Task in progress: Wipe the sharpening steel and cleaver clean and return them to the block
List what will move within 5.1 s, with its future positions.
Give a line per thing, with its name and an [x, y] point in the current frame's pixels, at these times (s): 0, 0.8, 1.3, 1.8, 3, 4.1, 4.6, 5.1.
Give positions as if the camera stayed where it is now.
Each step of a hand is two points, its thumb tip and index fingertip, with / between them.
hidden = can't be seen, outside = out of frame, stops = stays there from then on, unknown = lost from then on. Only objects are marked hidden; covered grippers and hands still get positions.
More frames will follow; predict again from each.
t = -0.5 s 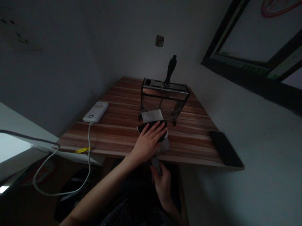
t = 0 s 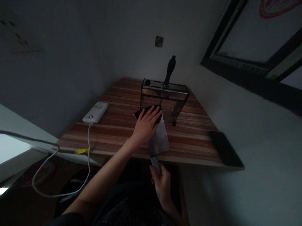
steel cleaver: [158, 139] [161, 145] [156, 133] hidden [159, 140] hidden [156, 129] [155, 119]
black cloth with white edge: [148, 114] [153, 130] [157, 151] [158, 153] [151, 115] [161, 150] [160, 145] [157, 131]
left hand: [157, 123]/[163, 112] [160, 141]/[168, 130] [164, 163]/[172, 152] [165, 167]/[173, 155] [160, 122]/[165, 111] [170, 165]/[176, 153] [169, 159]/[176, 146] [165, 142]/[172, 131]

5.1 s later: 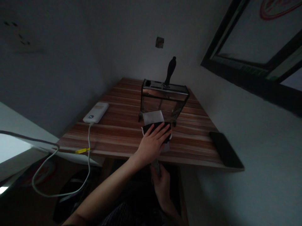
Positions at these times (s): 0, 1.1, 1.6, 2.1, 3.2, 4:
steel cleaver: [155, 119] [159, 141] [155, 124] hidden [159, 141] [160, 142]
black cloth with white edge: [157, 132] [152, 117] [158, 139] [161, 153] [152, 121] [153, 121]
left hand: [165, 143]/[172, 131] [160, 126]/[166, 115] [167, 151]/[173, 140] [169, 169]/[175, 157] [161, 130]/[167, 120] [161, 131]/[168, 120]

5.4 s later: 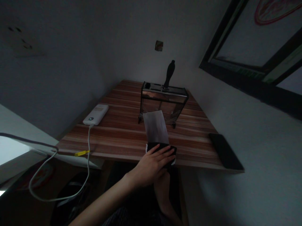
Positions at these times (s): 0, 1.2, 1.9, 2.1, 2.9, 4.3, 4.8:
steel cleaver: hidden [160, 145] [155, 132] [153, 125] [157, 139] [155, 127] [158, 140]
black cloth with white edge: [161, 153] [153, 130] [157, 151] [155, 141] [146, 117] [156, 143] [149, 120]
left hand: [167, 168]/[177, 157] [160, 140]/[168, 130] [163, 163]/[172, 152] [162, 151]/[170, 141] [155, 124]/[159, 114] [161, 155]/[171, 145] [157, 129]/[163, 119]

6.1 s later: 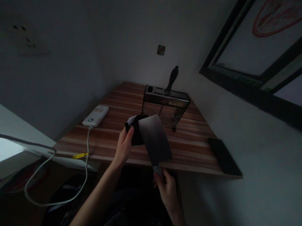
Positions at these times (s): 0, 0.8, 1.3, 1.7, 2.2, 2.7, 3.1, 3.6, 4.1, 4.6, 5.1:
steel cleaver: [156, 142] [202, 137] [228, 90] [219, 67] [203, 63] [197, 67] [193, 71] [188, 74] [182, 80] [178, 92] [170, 109]
black cloth with white edge: [136, 129] [162, 120] [161, 143] [165, 144] stops
left hand: [132, 127]/[135, 121] [158, 124]/[164, 116] [166, 152]/[172, 146] [169, 160]/[176, 149] stops
right hand: [155, 173]/[154, 175] [205, 163]/[204, 157] [260, 114]/[260, 111] [261, 72]/[265, 69] [247, 45]/[250, 36] [229, 35]/[240, 32] [217, 37]/[226, 37] [209, 35]/[225, 35] [189, 53]/[202, 53] [187, 80]/[190, 74] [186, 91]/[183, 85]

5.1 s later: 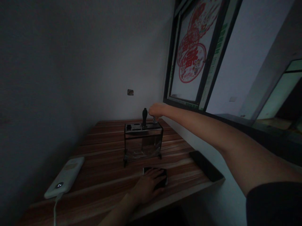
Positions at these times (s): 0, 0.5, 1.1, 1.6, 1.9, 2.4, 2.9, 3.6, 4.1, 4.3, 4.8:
black cloth with white edge: [156, 176] [157, 177] [158, 178] [171, 176] [182, 174] [185, 174] stops
black-framed knife block: [143, 142] [143, 142] [143, 142] [143, 142] [143, 142] [143, 142] [143, 141] [144, 142] [157, 137] [164, 137] [174, 139]
left hand: [164, 192]/[168, 178] [158, 181]/[162, 173] [154, 184]/[160, 179] [168, 185]/[173, 178] [181, 183]/[185, 176] [173, 173]/[180, 162] [126, 141]/[121, 130] [129, 143]/[128, 131] [143, 138]/[140, 127] [151, 139]/[148, 127] [161, 141]/[158, 130]
right hand: [157, 121]/[155, 117] [157, 120]/[153, 116] [155, 115]/[151, 112] [157, 115]/[154, 113] [160, 124]/[159, 125] [172, 128]/[169, 127] [160, 138]/[157, 126] [159, 138]/[155, 128] [172, 134]/[168, 126] [179, 134]/[175, 128] [188, 136]/[184, 131]

